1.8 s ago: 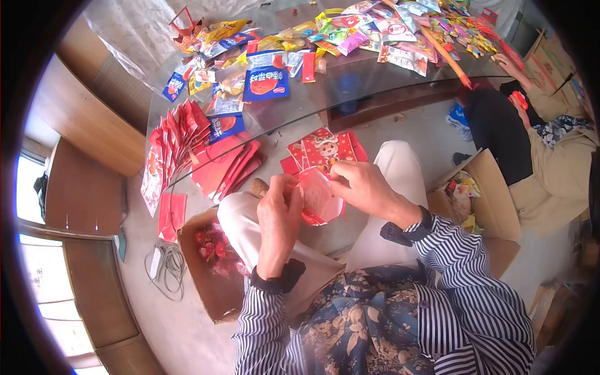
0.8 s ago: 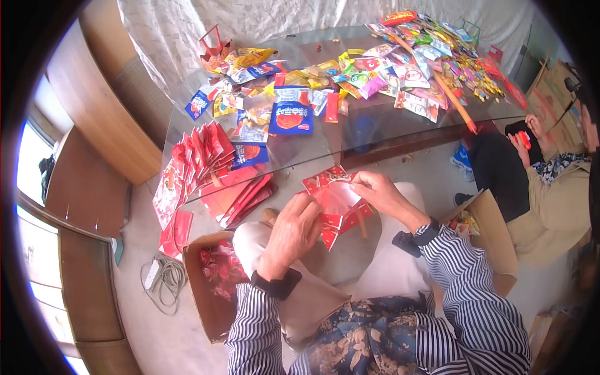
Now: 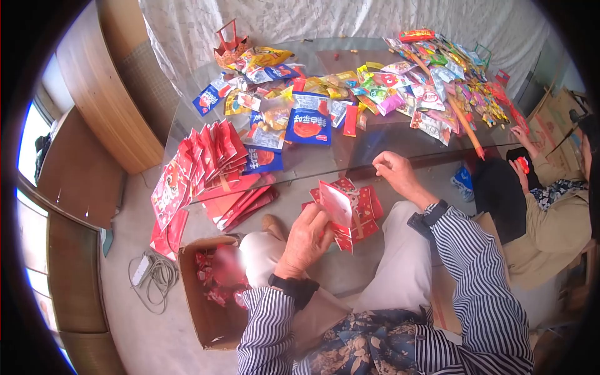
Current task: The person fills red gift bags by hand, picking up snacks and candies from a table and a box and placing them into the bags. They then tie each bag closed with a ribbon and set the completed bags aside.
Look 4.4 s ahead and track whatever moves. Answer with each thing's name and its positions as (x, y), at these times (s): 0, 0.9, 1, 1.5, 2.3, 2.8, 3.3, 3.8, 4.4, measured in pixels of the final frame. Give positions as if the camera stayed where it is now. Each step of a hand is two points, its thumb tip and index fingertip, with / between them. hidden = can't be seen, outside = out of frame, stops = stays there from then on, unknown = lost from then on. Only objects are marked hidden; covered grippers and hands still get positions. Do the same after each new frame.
red gift bag with gold ribbon: (338, 213) (333, 205) (331, 205) (329, 206) (336, 206) (344, 205) (344, 209) (346, 205) (349, 211)
small yellow candy: hidden hidden (262, 125) (316, 175) hidden hidden hidden hidden hidden
white and red snack packet: (430, 127) (430, 127) (430, 127) (430, 127) (428, 124) (418, 131) (410, 138) (396, 176) (367, 199)
left hand: (328, 228)/(329, 220) (329, 216)/(326, 208) (326, 217)/(324, 208) (324, 217)/(322, 207) (327, 217)/(326, 210) (336, 214)/(336, 208) (336, 215)/(336, 210) (339, 220)/(342, 213) (349, 227)/(351, 221)
right hand: (378, 165)/(376, 165) (270, 132)/(257, 126) (272, 134)/(262, 130) (325, 174)/(322, 173) (430, 130)/(433, 119) (426, 144)/(428, 131) (424, 158)/(425, 150) (422, 156)/(420, 153) (378, 186)/(375, 175)

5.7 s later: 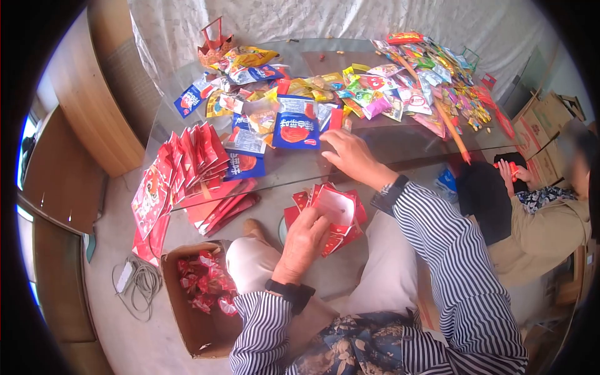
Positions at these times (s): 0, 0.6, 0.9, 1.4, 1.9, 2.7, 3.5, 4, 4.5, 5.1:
blue snack packet: (297, 124) (295, 124) (293, 125) (295, 118) (339, 79) (321, 66) stops
slim red snack packet: (336, 120) (336, 120) (336, 120) (336, 120) (336, 120) (343, 119) (354, 172) (335, 202) hidden hidden
right hand: (327, 152)/(325, 137) (303, 137)/(318, 123) (299, 153)/(309, 120) (307, 141)/(310, 138) (342, 86)/(336, 88) (344, 129)/(348, 115) (362, 170)/(363, 174) (343, 210)/(342, 201) (356, 169)/(355, 165) (376, 117)/(368, 107)

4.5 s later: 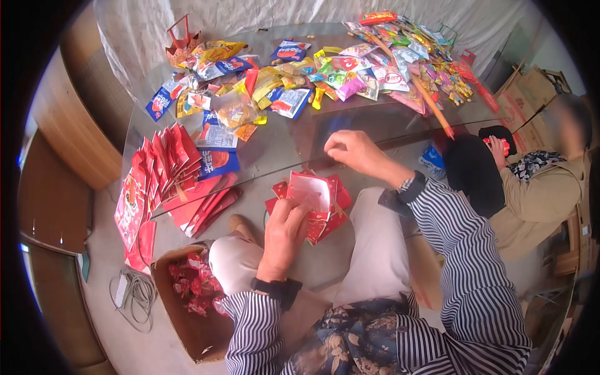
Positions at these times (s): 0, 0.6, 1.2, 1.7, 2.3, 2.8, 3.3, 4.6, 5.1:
red gift bag with gold ribbon: (310, 201) (314, 196) (311, 199) (315, 206) (317, 201) (315, 199) (316, 207) (318, 224) (320, 224)
pink snack packet: (350, 88) (349, 86) (349, 121) (317, 205) hidden hidden hidden hidden hidden
yellow wrapped candy: (318, 97) (318, 97) (318, 97) (318, 97) (318, 97) (322, 100) (341, 122) hidden hidden
slim orange snack packet: (328, 91) (328, 91) (328, 91) (328, 91) (328, 91) (322, 91) (331, 126) (320, 222) (323, 225)
left hand: (305, 217)/(309, 206) (306, 215)/(309, 203) (304, 219)/(308, 208) (304, 223)/(307, 214) (306, 220)/(309, 209) (306, 220)/(307, 208) (305, 225)/(308, 215) (306, 246)/(311, 234) (299, 240)/(308, 230)
right hand: (332, 154)/(330, 149) (350, 98)/(341, 89) (361, 118)/(354, 112) (336, 191)/(326, 183) (324, 103)/(329, 89) (323, 100)/(321, 97) (335, 129)/(333, 123) (339, 216)/(341, 211) (333, 184)/(327, 192)

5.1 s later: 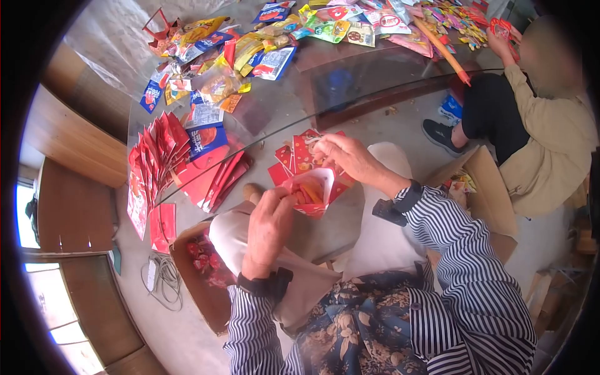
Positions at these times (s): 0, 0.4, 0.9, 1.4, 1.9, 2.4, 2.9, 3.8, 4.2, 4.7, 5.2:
red gift bag with gold ribbon: (310, 192) (317, 188) (300, 175) (297, 173) (291, 172) (289, 170) (290, 170) (301, 171) (297, 162) (289, 156) (307, 158)
left hand: (289, 211)/(295, 200) (287, 190)/(297, 179) (290, 202)/(288, 194) (313, 180)/(323, 180) (306, 177)/(315, 178) (305, 177)/(316, 178) (304, 174)/(315, 174) (310, 174)/(320, 178) (301, 162)/(311, 163) (293, 154)/(299, 155) (304, 163)/(308, 164)
right hand: (321, 145)/(318, 154) (342, 180)/(335, 185) (326, 183)/(317, 186) (327, 207)/(321, 214) (333, 205)/(327, 212) (324, 201)/(315, 208) (324, 208)/(318, 214) (338, 221)/(339, 223) (314, 177)/(306, 178) (303, 197)/(307, 203) (315, 201)/(312, 206)

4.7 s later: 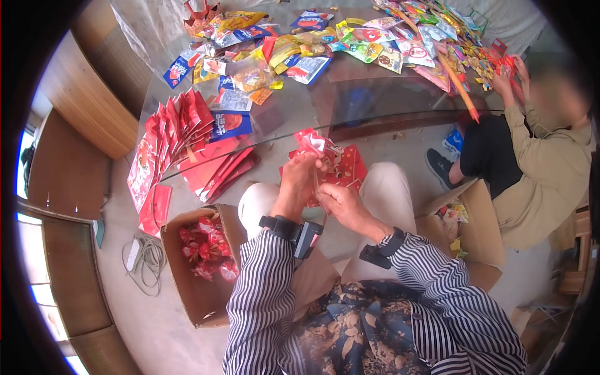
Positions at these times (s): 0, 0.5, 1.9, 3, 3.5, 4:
red gift bag with gold ribbon: (311, 156) (325, 161) (324, 156) (328, 157) stops
left hand: (313, 155)/(319, 157) (320, 166)/(324, 167) (329, 168)/(331, 169) (322, 158)/(325, 155) (327, 163)/(331, 160) (326, 163)/(321, 156)
right hand: (319, 195)/(321, 202) (326, 203)/(321, 207) (341, 171)/(339, 169) (335, 156)/(331, 154) (335, 159)/(334, 155) (331, 165)/(331, 160)

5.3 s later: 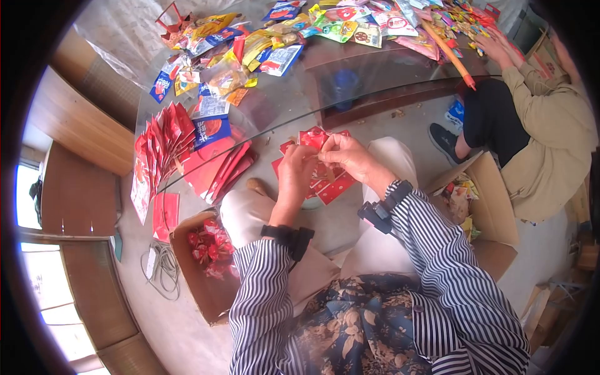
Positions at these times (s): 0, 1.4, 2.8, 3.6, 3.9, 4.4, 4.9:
left hand: (313, 161)/(315, 154) (313, 154)/(315, 152) (302, 148)/(306, 147) (308, 153)/(308, 153) stops
right hand: (322, 157)/(325, 153) (319, 151)/(323, 150) (327, 163)/(328, 166) (333, 156)/(330, 159) (329, 159)/(326, 165) (330, 159)/(330, 162) (332, 155)/(332, 160)

